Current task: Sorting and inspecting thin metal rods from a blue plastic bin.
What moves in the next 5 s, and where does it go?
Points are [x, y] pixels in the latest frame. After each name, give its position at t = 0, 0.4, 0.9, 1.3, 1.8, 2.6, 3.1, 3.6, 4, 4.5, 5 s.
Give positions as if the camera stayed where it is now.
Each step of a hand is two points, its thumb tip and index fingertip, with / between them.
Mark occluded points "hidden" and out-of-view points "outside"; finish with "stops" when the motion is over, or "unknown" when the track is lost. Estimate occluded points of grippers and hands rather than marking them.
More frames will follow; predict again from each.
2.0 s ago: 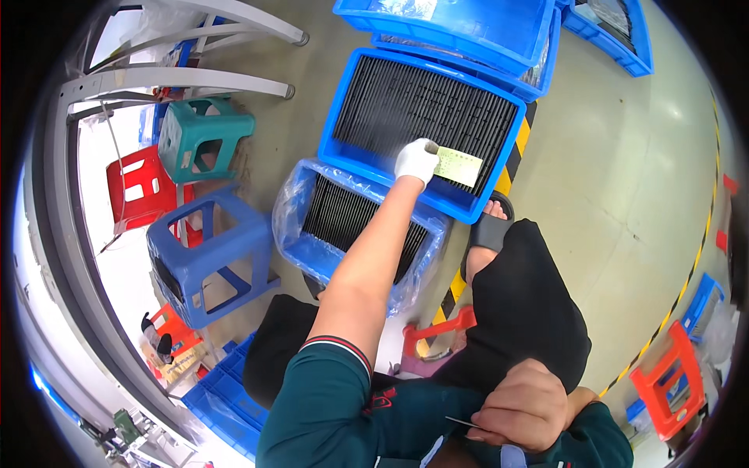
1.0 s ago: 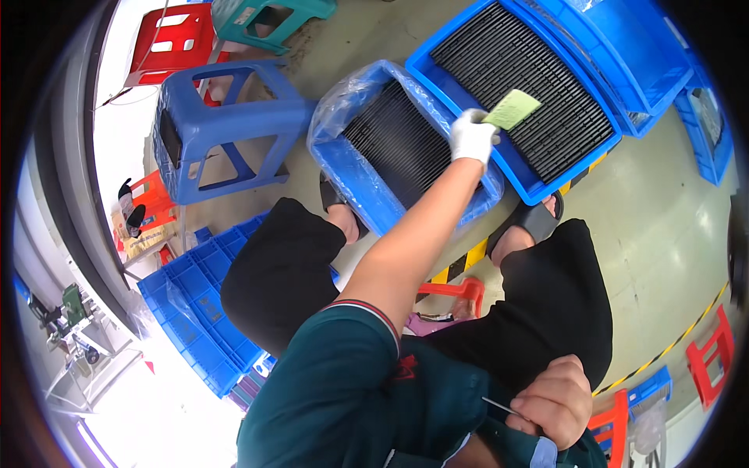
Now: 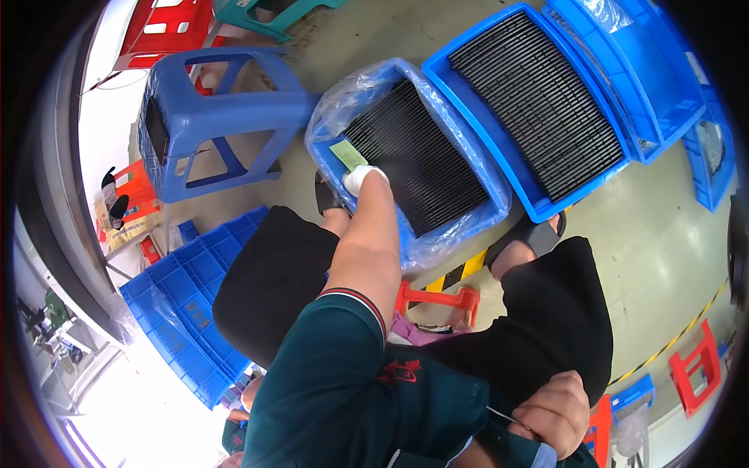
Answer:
light green paper label: [349, 156] [406, 159] [386, 159] stops
bundle of black rods: hidden hidden hidden hidden hidden [605, 145] [572, 177] [535, 187] [502, 193] [496, 207] [495, 211]
thin metal pin: [501, 414] [520, 389] [514, 403] [532, 416] [549, 421] [563, 417] [548, 414] [523, 416] [512, 409] [505, 405] [499, 395]
left hand: [355, 193]/[345, 185] [408, 196]/[407, 195] [421, 167]/[414, 164] [581, 175]/[577, 146] [591, 182]/[588, 155] [593, 149]/[590, 142] [582, 166]/[583, 173] [535, 174]/[555, 173] [498, 181]/[519, 179] [501, 197]/[514, 196] [499, 208]/[517, 201]
right hand: [508, 422]/[528, 413] [517, 403]/[537, 395] [511, 420]/[530, 408] [529, 425]/[548, 416] [546, 431]/[564, 422] [566, 419]/[582, 413] [552, 419]/[570, 412] [526, 425]/[547, 413] [514, 419]/[537, 406] [505, 416]/[530, 404] [501, 404]/[524, 391]

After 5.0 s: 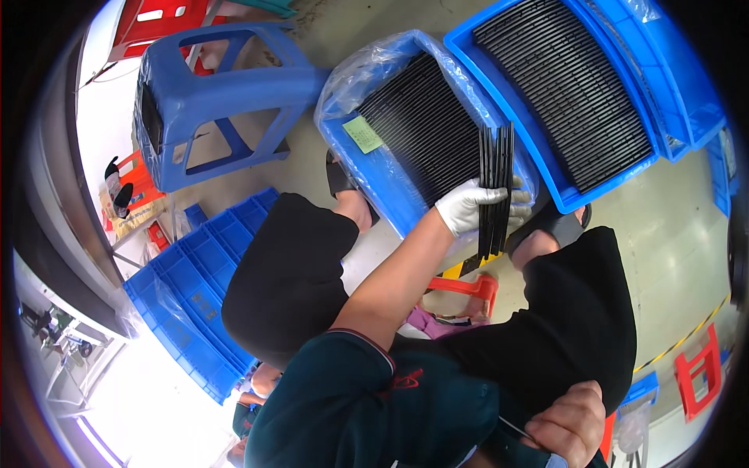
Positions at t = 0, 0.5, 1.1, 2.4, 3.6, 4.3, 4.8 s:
bundle of black rods: [495, 192] [496, 195] [493, 196] [500, 199] [416, 388] [335, 320] [264, 241]
thin metal pin: [514, 428] [511, 418] [509, 419] [513, 425] [363, 348] hidden hidden
left hand: [501, 189]/[519, 179] [503, 198]/[518, 184] [502, 195]/[515, 186] [507, 199]/[517, 194] [424, 403]/[472, 374] [269, 288]/[331, 288] [211, 214]/[215, 168]
right hand: [517, 437]/[542, 424] [513, 430]/[538, 417] [512, 431]/[534, 416] [515, 435]/[535, 419] [353, 351]/[358, 324] [636, 245]/[595, 197] [426, 268]/[405, 243]

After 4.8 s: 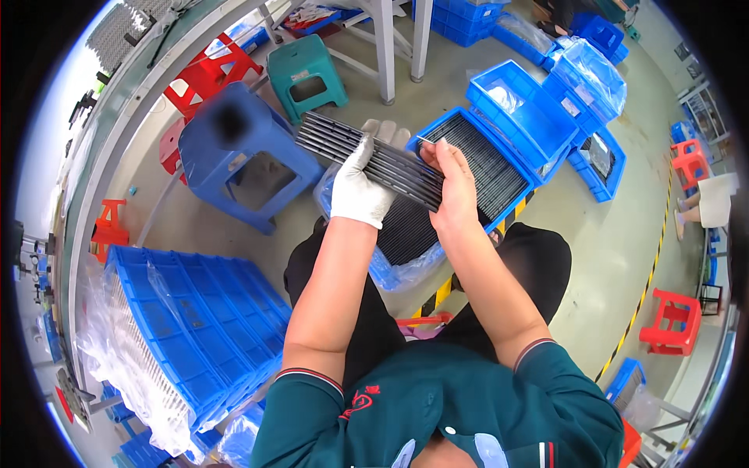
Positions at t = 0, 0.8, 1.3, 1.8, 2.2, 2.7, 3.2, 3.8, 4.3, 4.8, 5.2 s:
bundle of black rods: [372, 160] [330, 163] [330, 164] [332, 165] [331, 164] [330, 163] [330, 162] [331, 169] [335, 172] [339, 177] [340, 176]
thin metal pin: hidden [416, 162] hidden hidden hidden [393, 204] [391, 201] [410, 167] [407, 174] [404, 182] [402, 187]
left hand: [361, 136]/[369, 124] [312, 143]/[314, 127] [312, 144]/[314, 128] [314, 146]/[314, 127] [314, 145]/[314, 127] [312, 145]/[313, 127] [313, 145]/[313, 127] [321, 149]/[321, 135] [340, 155]/[335, 144] [341, 158]/[337, 150] [334, 157]/[333, 148]
right hand: [445, 143]/[435, 147] [428, 159]/[417, 155] [397, 179]/[404, 189] [400, 180]/[408, 187] [399, 184]/[412, 189] [400, 186]/[408, 193] [400, 189]/[411, 192] [430, 163]/[417, 159] [413, 189]/[405, 183] [409, 187]/[405, 183] [409, 180]/[411, 177]

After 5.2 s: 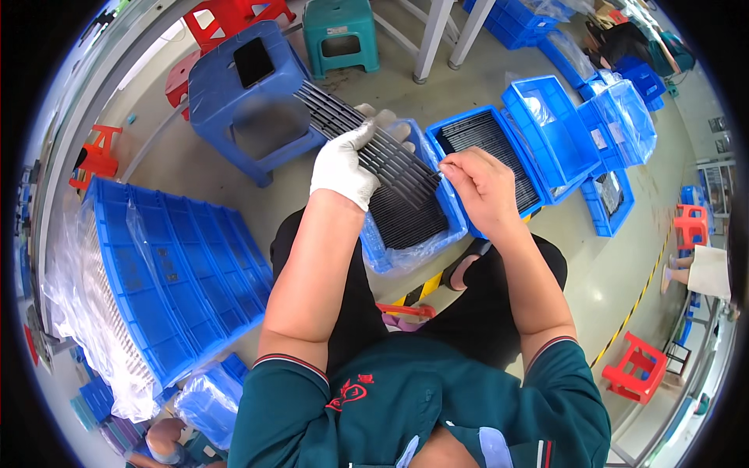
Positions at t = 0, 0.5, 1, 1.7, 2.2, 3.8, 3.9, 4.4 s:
right hand: [445, 169]/[448, 166] [438, 177]/[438, 172] [442, 173]/[446, 168] [440, 179]/[443, 174] [437, 183]/[442, 179] [431, 185]/[431, 179] stops

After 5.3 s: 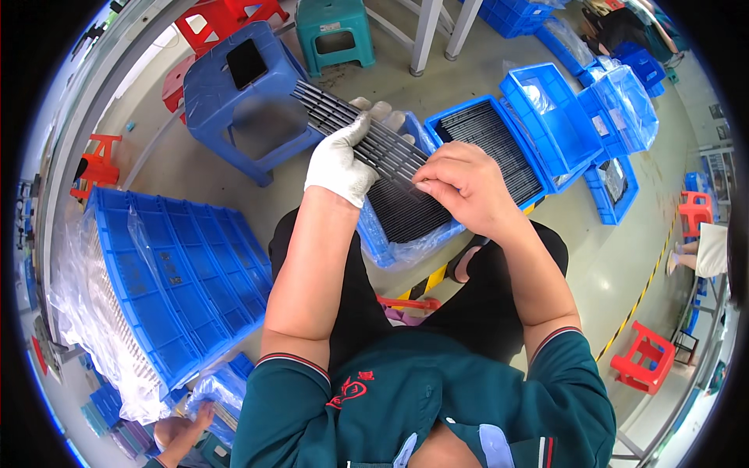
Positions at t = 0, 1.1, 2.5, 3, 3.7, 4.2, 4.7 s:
light green paper label: hidden [347, 175] [347, 175] [347, 175] [346, 176] [309, 169] [374, 169]
bundle of black rods: [358, 136] [388, 219] hidden hidden hidden hidden hidden
thin metal pin: hidden hidden [533, 225] [533, 225] [532, 235] [541, 253] [529, 248]
left hand: [363, 115]/[364, 104] [404, 212]/[397, 217] [390, 171]/[389, 166] [390, 176]/[388, 166] [367, 189]/[353, 184] [360, 195]/[354, 197] [473, 179]/[470, 162]
right hand: [425, 188]/[426, 181] [539, 199]/[541, 195] [542, 221]/[544, 221] [541, 222]/[543, 221] [542, 236]/[545, 228] [542, 246]/[545, 229] [531, 258]/[539, 248]

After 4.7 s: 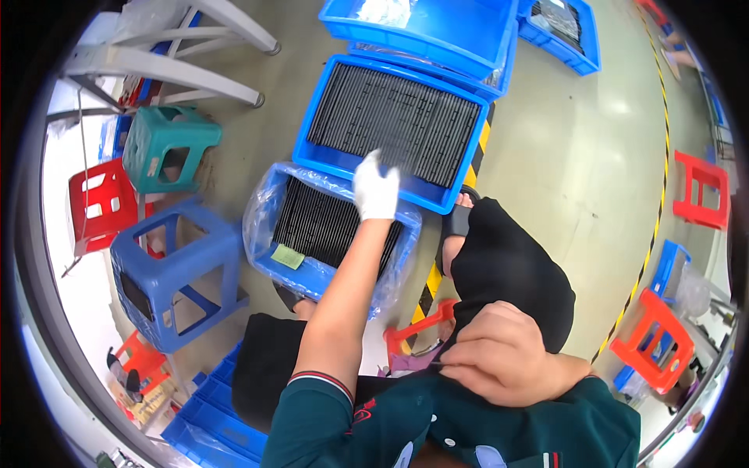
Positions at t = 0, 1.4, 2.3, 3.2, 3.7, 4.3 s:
bundle of black rods: hidden [412, 133] [289, 322] [188, 358] [195, 356] [197, 355]
thin metal pin: [437, 363] hidden [445, 307] [211, 320] [246, 354] hidden
left hand: [388, 170]/[371, 152] [407, 143]/[410, 139] [274, 315]/[283, 287] [170, 358]/[158, 328] [180, 351]/[168, 331] [183, 353]/[171, 326]
right hand: [449, 369]/[453, 357] [512, 373]/[521, 352] [474, 304]/[463, 293] [226, 329]/[212, 304] [249, 364]/[260, 344] [253, 366]/[259, 348]

